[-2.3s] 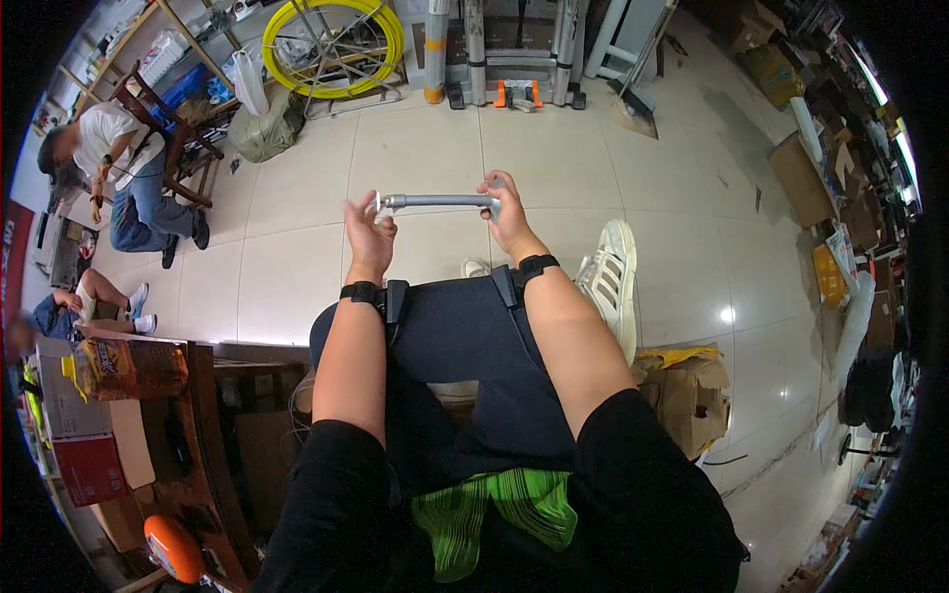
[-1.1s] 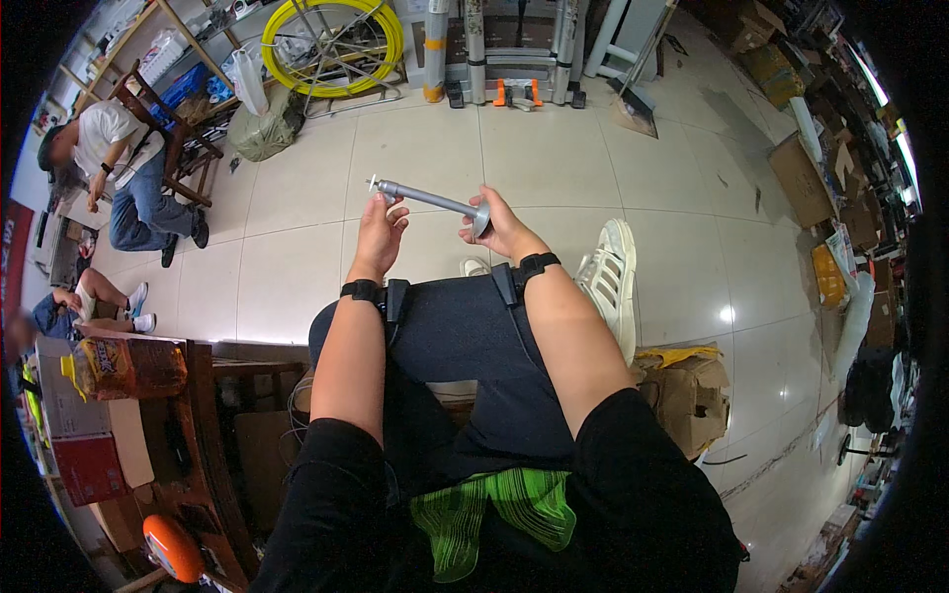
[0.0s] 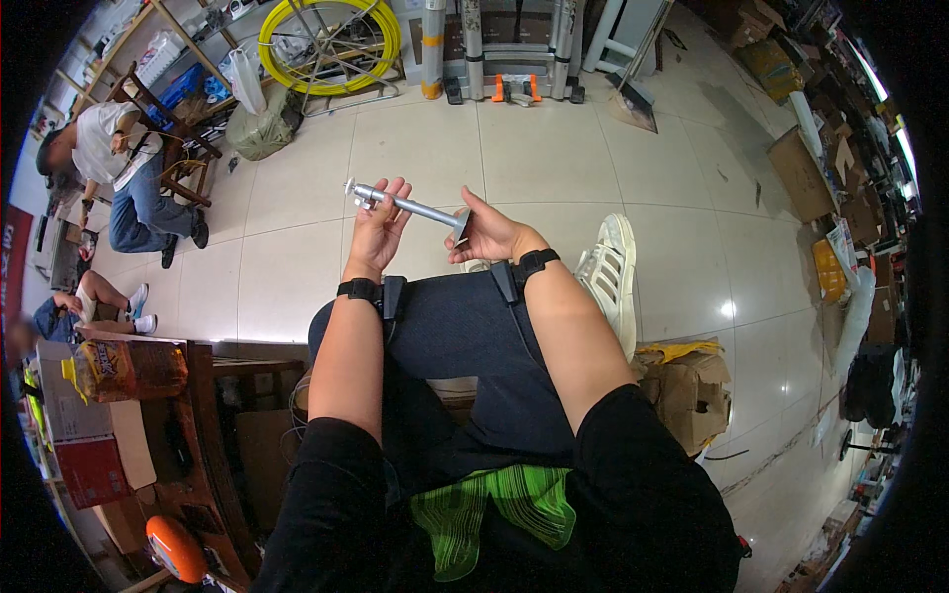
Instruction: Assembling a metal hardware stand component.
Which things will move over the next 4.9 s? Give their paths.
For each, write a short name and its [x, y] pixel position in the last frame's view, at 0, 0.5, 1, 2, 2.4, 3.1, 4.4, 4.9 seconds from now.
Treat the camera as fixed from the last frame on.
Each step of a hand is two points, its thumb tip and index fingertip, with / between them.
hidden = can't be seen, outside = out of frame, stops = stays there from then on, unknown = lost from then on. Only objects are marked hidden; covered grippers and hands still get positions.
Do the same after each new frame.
left hand: [387, 196]/[386, 182] [396, 200]/[395, 193] [392, 197]/[393, 193] [394, 198]/[390, 192] [398, 199]/[395, 189] [405, 202]/[399, 191] [404, 203]/[398, 198] [409, 205]/[408, 197]
right hand: [467, 187]/[443, 222] [457, 199]/[451, 229] [442, 222]/[454, 209] [443, 214]/[453, 206] [449, 203]/[456, 206] [453, 196]/[455, 202] [447, 205]/[448, 200] [442, 218]/[446, 203]

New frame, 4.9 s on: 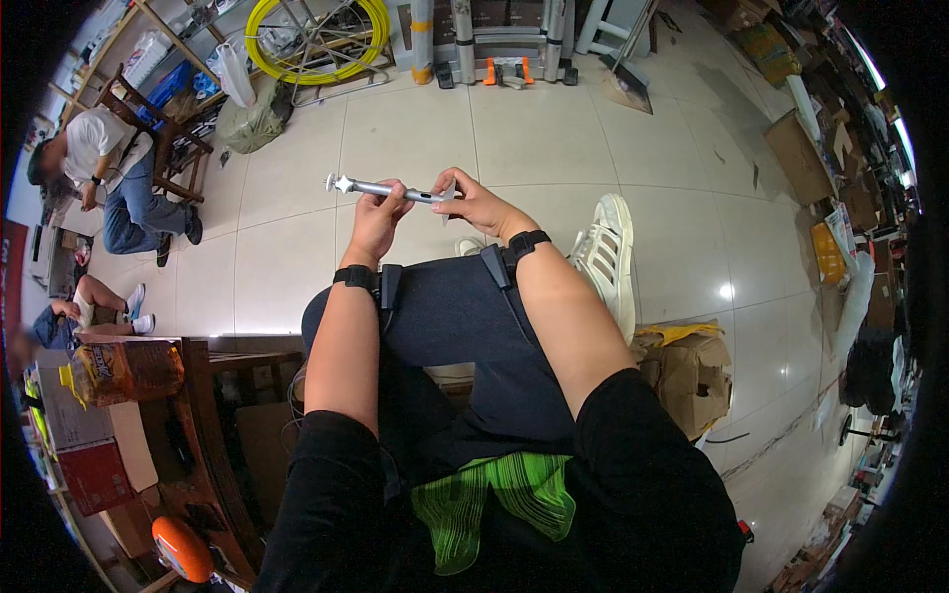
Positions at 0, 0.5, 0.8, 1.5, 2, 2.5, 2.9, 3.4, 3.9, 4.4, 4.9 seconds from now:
silver metal mounting stand with round base: [391, 191] [396, 194] [392, 194] [397, 195] [402, 195] [396, 189] [398, 193] [396, 196] [397, 195] [346, 205] [365, 204]
left hand: [401, 190]/[399, 183] [400, 186]/[400, 181] [392, 189]/[395, 182] [391, 186]/[397, 189] [396, 185]/[404, 191] [389, 181]/[400, 184] [392, 183]/[400, 185] [386, 184]/[396, 190] [389, 182]/[397, 184] [305, 181]/[336, 186] [314, 168]/[355, 184]
right hand: [435, 202]/[439, 188] [442, 186]/[440, 191] [434, 191]/[435, 190] [432, 210]/[436, 192] [442, 198]/[446, 187] [443, 187]/[444, 192] [443, 192]/[442, 194] [438, 216]/[441, 195] [442, 192]/[437, 193] [518, 123]/[510, 129] [700, 359]/[692, 361]

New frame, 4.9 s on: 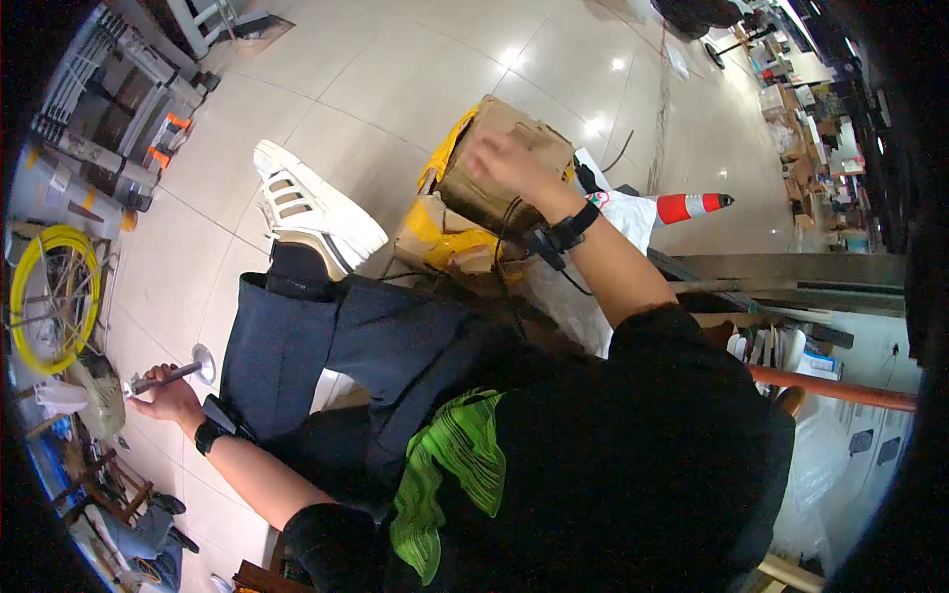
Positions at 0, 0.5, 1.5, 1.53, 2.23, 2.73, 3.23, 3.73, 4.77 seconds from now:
left hand: [127, 405]/[149, 377] [143, 399]/[150, 371] [137, 391]/[142, 362] [137, 386]/[142, 357] [133, 389]/[143, 361] [127, 388]/[140, 360] [131, 384]/[144, 359] [135, 380]/[148, 359] [137, 373]/[152, 352]
right hand: [475, 145]/[472, 154] [450, 218]/[447, 205] [452, 218]/[454, 211] [456, 214]/[459, 208] [502, 270]/[505, 243] [498, 287]/[502, 263] [490, 251]/[485, 250] [472, 230]/[467, 227] [453, 250]/[448, 245]

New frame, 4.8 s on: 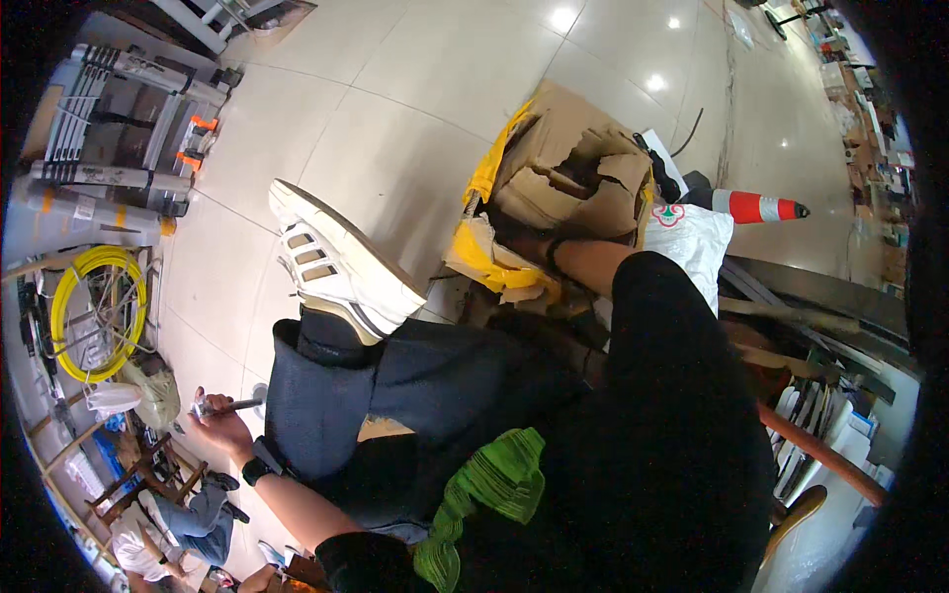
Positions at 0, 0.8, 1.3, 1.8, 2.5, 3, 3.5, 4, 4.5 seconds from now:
left hand: [189, 413]/[200, 389] [200, 409]/[213, 386] [198, 403]/[212, 380] [204, 423]/[215, 400] [188, 406]/[200, 379] [196, 399]/[207, 377] stops
right hand: [511, 253]/[505, 246] [291, 273]/[282, 267] [291, 262]/[281, 256] [425, 112]/[417, 99] [511, 264]/[509, 248] [527, 247]/[517, 236] [497, 231]/[497, 228] [515, 241]/[518, 241] [509, 244]/[504, 237]

